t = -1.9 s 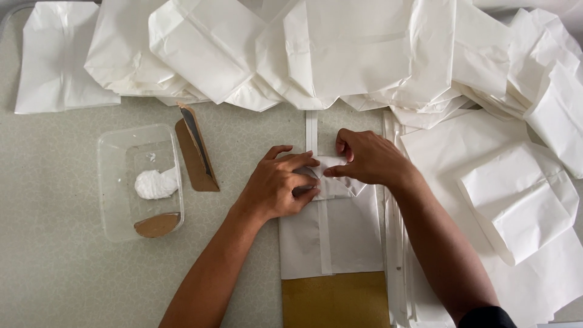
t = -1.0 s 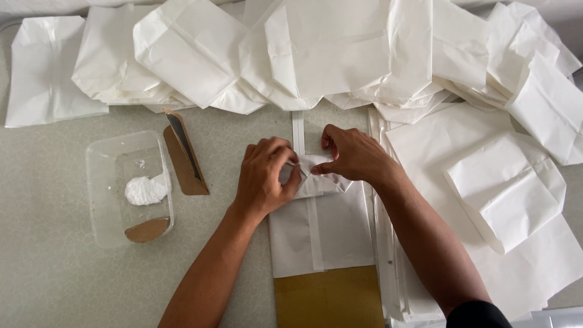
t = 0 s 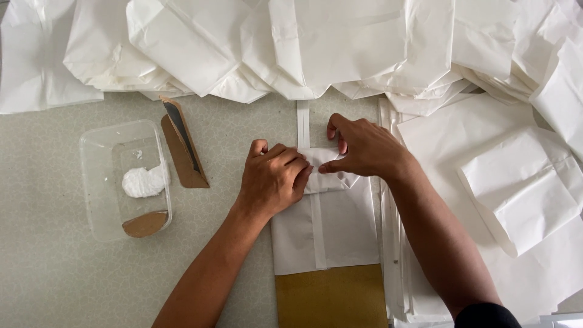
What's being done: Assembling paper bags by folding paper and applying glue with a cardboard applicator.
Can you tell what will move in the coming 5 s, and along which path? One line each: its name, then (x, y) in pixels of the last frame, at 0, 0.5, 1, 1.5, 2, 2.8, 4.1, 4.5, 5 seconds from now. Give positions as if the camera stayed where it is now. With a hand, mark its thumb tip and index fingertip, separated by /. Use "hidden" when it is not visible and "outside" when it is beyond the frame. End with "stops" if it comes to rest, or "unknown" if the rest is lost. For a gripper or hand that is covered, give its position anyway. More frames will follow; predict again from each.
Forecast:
white paper bag: (325, 217) (323, 217) (324, 216) (324, 212) (324, 209) (320, 208) (305, 211) (306, 217) (317, 217)
gold cardboard template: (331, 296) (330, 296) (330, 296) (329, 293) (330, 291) (322, 296) (306, 301) (308, 304) (322, 304)
left hand: (308, 167)/(304, 169) (308, 173)/(305, 166) (310, 192)/(307, 178) (297, 155)/(303, 155) (301, 166)/(304, 148) (306, 170)/(300, 136) (297, 151)/(296, 164) (300, 154)/(296, 174) (301, 149)/(293, 174)
right hand: (321, 173)/(332, 141) (314, 171)/(332, 143) (316, 170)/(332, 143) (315, 158)/(318, 150) (314, 155)/(312, 145) (310, 175)/(306, 129) (312, 149)/(322, 163) (311, 150)/(324, 170) (316, 153)/(326, 166)

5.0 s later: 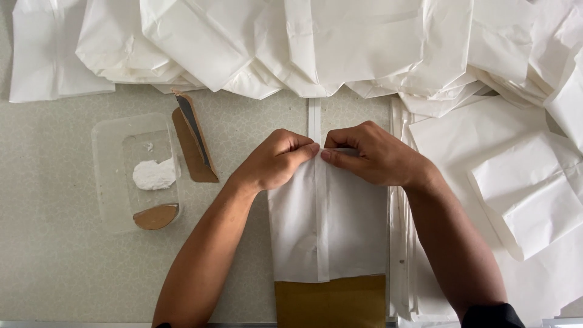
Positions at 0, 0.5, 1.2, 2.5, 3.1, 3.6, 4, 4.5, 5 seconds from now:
white paper bag: (327, 216) (333, 208) (341, 198) (339, 200) (335, 210) (330, 209) (319, 193) (298, 156) (305, 175)
gold cardboard template: (331, 302) (332, 298) (342, 293) (342, 294) (342, 299) (340, 297) (347, 286) (392, 211) (407, 231)
left hand: (313, 147)/(305, 172) (307, 142)/(315, 147) (291, 161)/(307, 144) (297, 140)/(302, 146) (309, 127)/(311, 142) (310, 149)/(312, 161) (294, 135)/(293, 146) (220, 129)/(228, 148) (221, 145)/(231, 163)
right hand: (328, 153)/(338, 166) (331, 146)/(339, 158) (343, 138)/(347, 143) (336, 142)/(340, 145) (327, 142)/(333, 156) (342, 126)/(348, 154) (342, 139)/(334, 114) (390, 133)/(397, 156) (406, 141)/(422, 180)

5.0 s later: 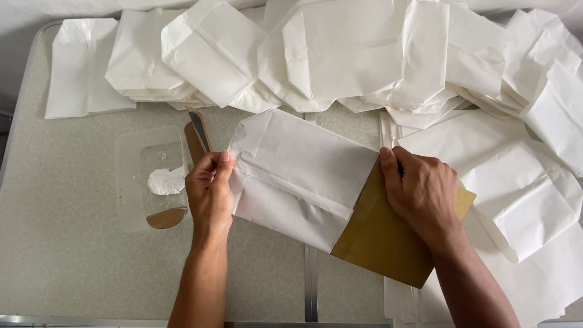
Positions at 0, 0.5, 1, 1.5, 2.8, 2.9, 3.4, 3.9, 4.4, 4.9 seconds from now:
white paper bag: (299, 178) (317, 177) (286, 131) (328, 144) (317, 152) (307, 142) (248, 94) (331, 74) (332, 91) (331, 88)
gold cardboard template: (392, 228) (412, 221) (395, 80) (425, 74) (484, 70) (528, 66) (385, 149) (325, 211) stops
left hand: (226, 152)/(235, 168) (257, 174)/(263, 180) (242, 172)/(249, 159) (284, 187)/(283, 191) (272, 197)/(274, 187) (267, 191)/(267, 179) (272, 183)/(259, 161) (321, 151)/(311, 131) (300, 151)/(290, 147) (283, 139)/(287, 140)
right hand: (387, 147)/(404, 183) (403, 139)/(423, 169) (404, 164)/(429, 167) (413, 118)/(415, 126) outside/(579, 35) outside (408, 123)/(432, 103) (354, 189)/(364, 143) (335, 149)/(343, 160) (331, 157)/(339, 146)

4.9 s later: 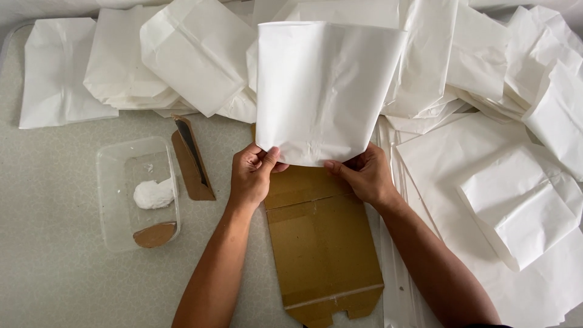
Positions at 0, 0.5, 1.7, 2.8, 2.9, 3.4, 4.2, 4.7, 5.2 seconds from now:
white paper bag: (325, 93) (341, 80) (332, 93) (330, 100) (319, 98) (312, 95) (342, 83) stops
flat white paper sheet: (454, 200) (454, 200) (454, 200) (454, 200) (454, 200) (454, 200) (454, 200) (454, 200) (507, 237)
left hand: (276, 148)/(280, 149) (269, 145)/(271, 140) (314, 173)/(300, 157) (261, 154)/(273, 175) (256, 154)/(271, 169) (242, 146)/(253, 129) (317, 182)/(302, 193) (361, 207)/(354, 207) (409, 241)/(419, 211)
right hand: (326, 166)/(334, 154) (334, 158)/(343, 149) (325, 174)/(335, 156) (336, 165)/(338, 170) (331, 156)/(328, 159) (345, 155)/(343, 150) (348, 136)/(368, 112) (404, 164)/(413, 148) (414, 160)/(420, 159)

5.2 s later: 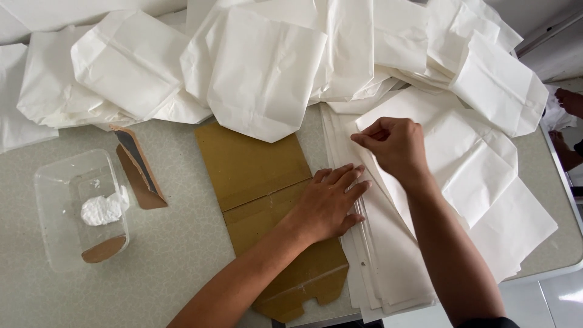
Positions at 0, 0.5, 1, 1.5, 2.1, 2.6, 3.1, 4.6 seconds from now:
white paper bag: (264, 76) (264, 76) (264, 76) (264, 76) (260, 52) (383, 52) stops
gold cardboard template: (269, 210) (269, 210) (269, 210) (269, 210) (269, 210) (230, 151) (243, 140) (338, 87)
flat white paper sheet: (446, 196) (420, 142) (351, 212) (278, 260) (277, 257) (269, 255) (262, 257) (271, 238)
left hand: (362, 215)/(367, 186) (358, 216)/(364, 187) (252, 150)/(282, 153) (228, 204)/(199, 157) (299, 257)/(299, 220) (296, 254)/(295, 217) (282, 249)/(274, 212) (274, 226)/(283, 187)
right hand: (357, 139)/(363, 137) (439, 75)/(444, 94) (236, 255)/(240, 255) (283, 152)/(299, 133) (290, 94)/(288, 84) (266, 139)/(289, 138) (291, 116)/(319, 98) (474, 25)/(466, 0)

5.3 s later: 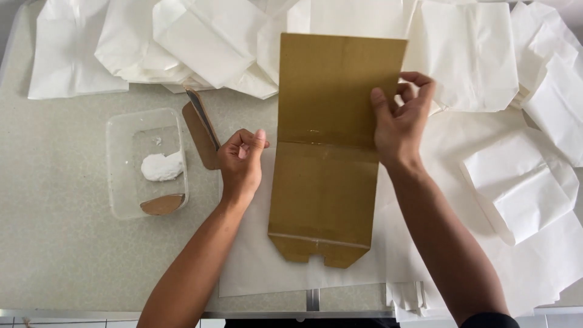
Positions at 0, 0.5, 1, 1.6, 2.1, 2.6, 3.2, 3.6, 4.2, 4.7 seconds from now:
gold cardboard template: (331, 149) (323, 157) (323, 157) (316, 150) stops
half-round cardboard glue applicator: (162, 204) (162, 204) (162, 204) (162, 204) (162, 204) (162, 204) (162, 204) (162, 204) (159, 179) (154, 167)
left hand: (262, 131)/(262, 149) (248, 127)/(260, 132) (278, 142)/(279, 164) (324, 211)/(321, 173) (319, 203)/(319, 168) (318, 201)/(320, 168) (352, 205)/(333, 200) (349, 195)/(325, 195) (345, 189)/(331, 200) (344, 190)/(327, 200)
right hand: (378, 88)/(407, 76) (364, 94)/(379, 85) (361, 96)/(376, 85) (372, 145)/(371, 132) (371, 146)/(370, 134) (371, 147)/(371, 135) (372, 141)/(372, 127) (217, 204)/(213, 185) (159, 175)/(160, 173) (147, 160)/(147, 159)

